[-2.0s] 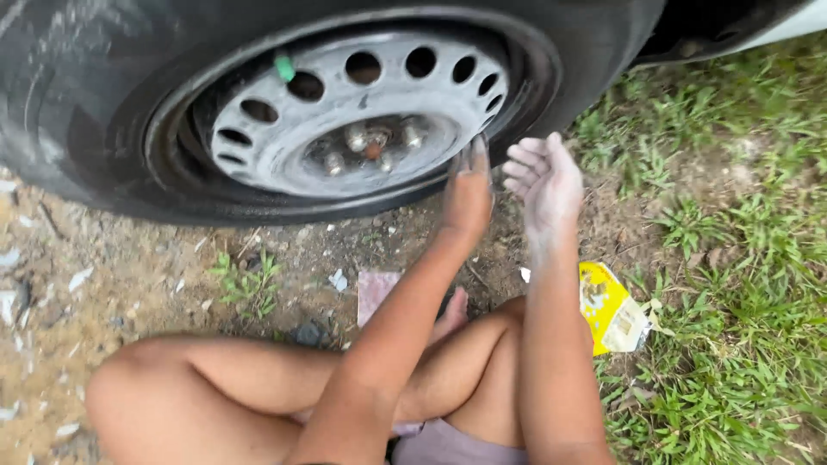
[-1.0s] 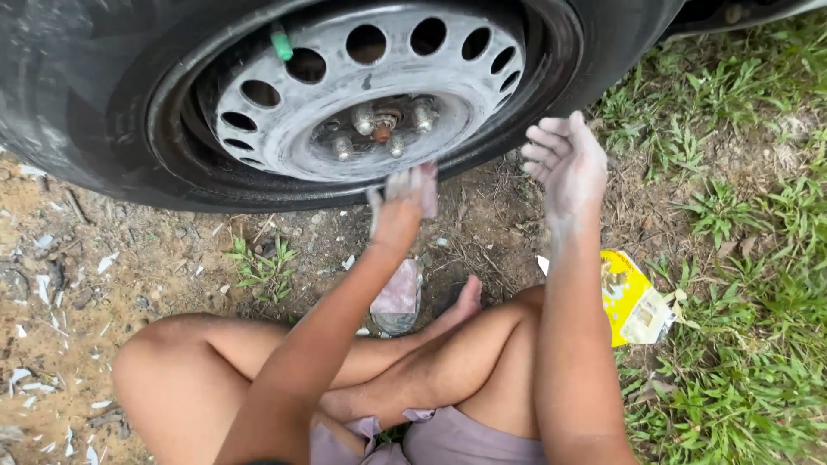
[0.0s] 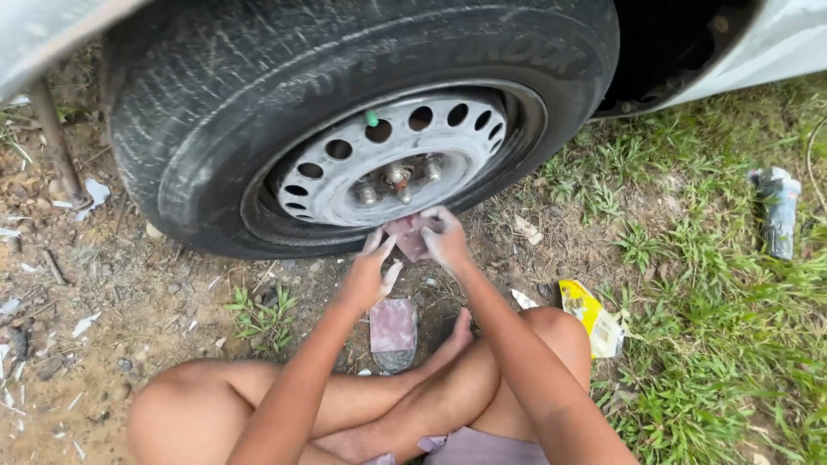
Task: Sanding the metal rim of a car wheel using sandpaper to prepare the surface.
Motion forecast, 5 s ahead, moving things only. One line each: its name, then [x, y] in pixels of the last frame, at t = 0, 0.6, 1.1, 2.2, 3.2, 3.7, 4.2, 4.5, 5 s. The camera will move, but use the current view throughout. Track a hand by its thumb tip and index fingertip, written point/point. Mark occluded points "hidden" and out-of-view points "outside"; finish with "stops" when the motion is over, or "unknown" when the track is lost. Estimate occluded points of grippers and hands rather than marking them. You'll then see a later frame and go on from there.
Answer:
folded pinkish sandpaper piece: [408, 238] [382, 240] [409, 236] [439, 222] [419, 230] [457, 216] [463, 212] [469, 203] [483, 191]
left hand: [397, 266]/[393, 237] [373, 261]/[360, 237] [350, 253]/[335, 232] [343, 248]/[328, 226] [357, 260]/[332, 230] [350, 266]/[342, 237] [347, 259]/[335, 232] stops
right hand: [415, 233]/[415, 217] [372, 239]/[395, 220] [392, 238]/[417, 222] [426, 229]/[448, 205] [401, 239]/[423, 220] [445, 232]/[468, 209] [449, 227]/[471, 193] [451, 212]/[474, 178] [469, 204]/[486, 162]

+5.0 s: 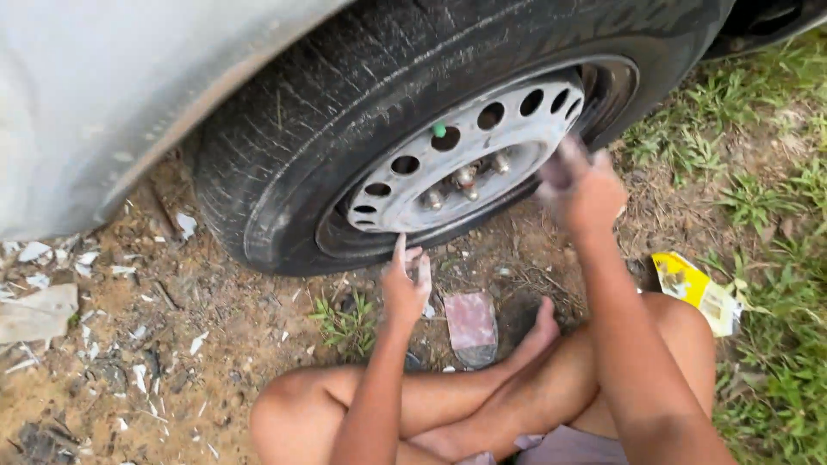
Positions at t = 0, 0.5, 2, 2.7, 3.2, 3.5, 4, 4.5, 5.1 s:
folded pinkish sandpaper piece: [560, 169] [573, 162] [439, 244] [453, 233] [441, 238] [405, 250] [401, 253] [425, 246] [436, 253]
left hand: [424, 259]/[403, 235] [428, 261]/[400, 234] [413, 250]/[390, 229] [401, 256]/[381, 231] [397, 254]/[377, 232] [408, 255]/[384, 233] [392, 253]/[384, 238] [395, 254]/[389, 238] [412, 267]/[403, 240]
right hand: [545, 185]/[561, 136] [556, 175]/[573, 130] [432, 262]/[443, 235] [435, 241]/[452, 230] [420, 249]/[437, 236] [401, 263]/[404, 245] [383, 271]/[389, 254] [416, 269]/[427, 257] [445, 278]/[434, 249]

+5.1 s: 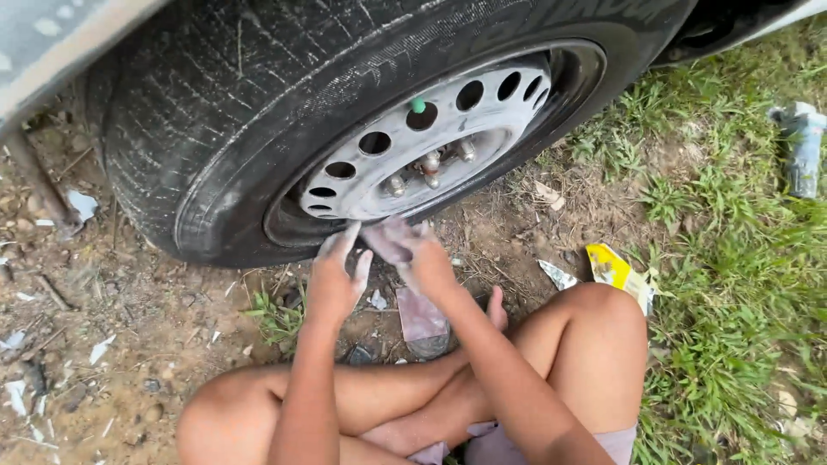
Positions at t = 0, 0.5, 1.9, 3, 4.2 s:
folded pinkish sandpaper piece: [389, 239] [388, 247] [372, 233] [386, 230] [359, 244]
left hand: [366, 252]/[356, 224] [382, 258]/[374, 256] [353, 248]/[344, 247] [353, 278]/[341, 275] [344, 242]/[338, 266]
right hand: [398, 264]/[386, 234] [384, 252]/[407, 231] [365, 244]/[372, 229] [380, 253]/[393, 247] [370, 258]/[352, 232]

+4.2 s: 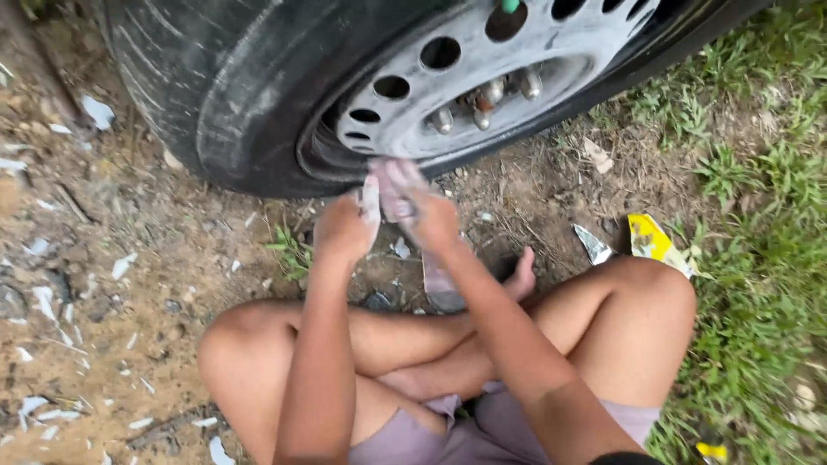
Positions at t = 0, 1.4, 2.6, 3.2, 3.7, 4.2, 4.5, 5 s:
folded pinkish sandpaper piece: [393, 185] [362, 185] [360, 178] [369, 170] [382, 176] [372, 171] [380, 168] [419, 168]
left hand: [382, 180]/[371, 207] [343, 170]/[334, 198] [293, 168]/[328, 188] [296, 167]/[330, 187] [301, 166]/[334, 190] [297, 166]/[333, 191] [298, 162]/[334, 189] [303, 167]/[334, 194]
right hand: [404, 202]/[387, 171] [365, 204]/[352, 158] [351, 185]/[335, 166] [367, 191]/[350, 176] [394, 198]/[361, 169] [385, 200]/[364, 168] [387, 189]/[359, 165] [419, 191]/[413, 187]

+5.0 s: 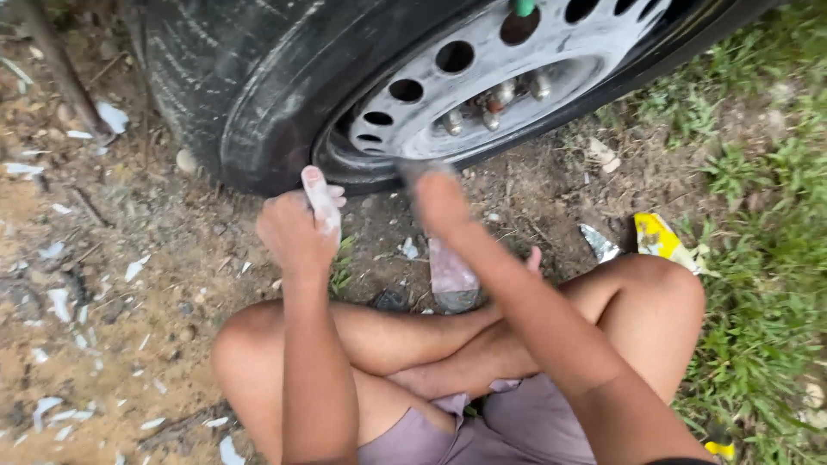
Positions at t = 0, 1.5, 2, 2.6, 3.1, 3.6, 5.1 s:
folded pinkish sandpaper piece: [421, 174] [405, 176] [394, 177] [363, 170] [374, 174] [432, 174] [339, 154]
left hand: [310, 174]/[339, 200] [304, 171]/[337, 198] [316, 174]/[344, 196] [313, 174]/[345, 199] [310, 172]/[342, 195] [302, 172]/[341, 195] [297, 180]/[305, 205]
right hand: [422, 197]/[415, 193] [417, 201]/[386, 168] [388, 194]/[380, 187] [368, 195]/[346, 175] [377, 197]/[357, 184] [425, 180]/[424, 171] [337, 185]/[338, 117]

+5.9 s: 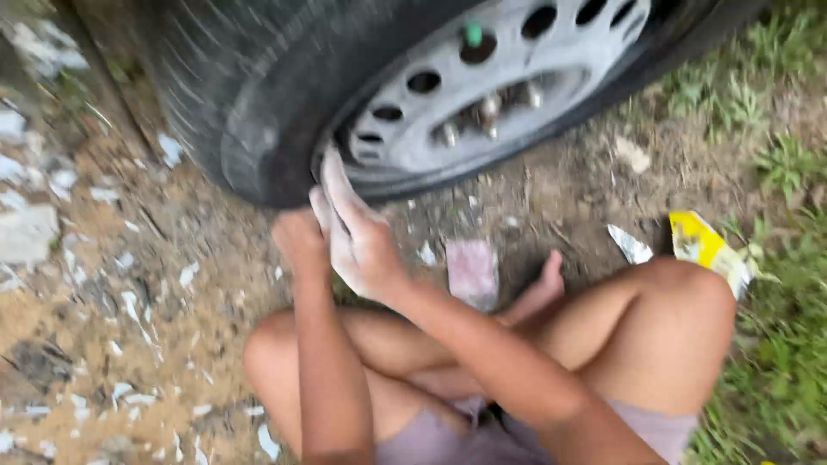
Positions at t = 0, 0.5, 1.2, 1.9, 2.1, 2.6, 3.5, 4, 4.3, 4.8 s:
folded pinkish sandpaper piece: [328, 178] [341, 172] [358, 139] [343, 146] [358, 153] [372, 127] [355, 151] [384, 99] [402, 98] [436, 64]
left hand: [330, 221]/[322, 229] [319, 189]/[328, 228] [319, 188]/[344, 220] [341, 119]/[306, 71] [367, 80]/[310, 3] [371, 85]/outside [355, 124]/outside [366, 120]/outside [369, 141]/[317, 8] [390, 141]/outside
right hand: [321, 202]/[323, 159] [356, 191]/[328, 148] [362, 156]/[356, 108] [349, 163]/[326, 121] [363, 170]/[341, 125] [368, 152]/[361, 95] [356, 184]/[355, 137] [424, 135]/[387, 62] [400, 120]/[420, 62] [443, 84]/[466, 33]

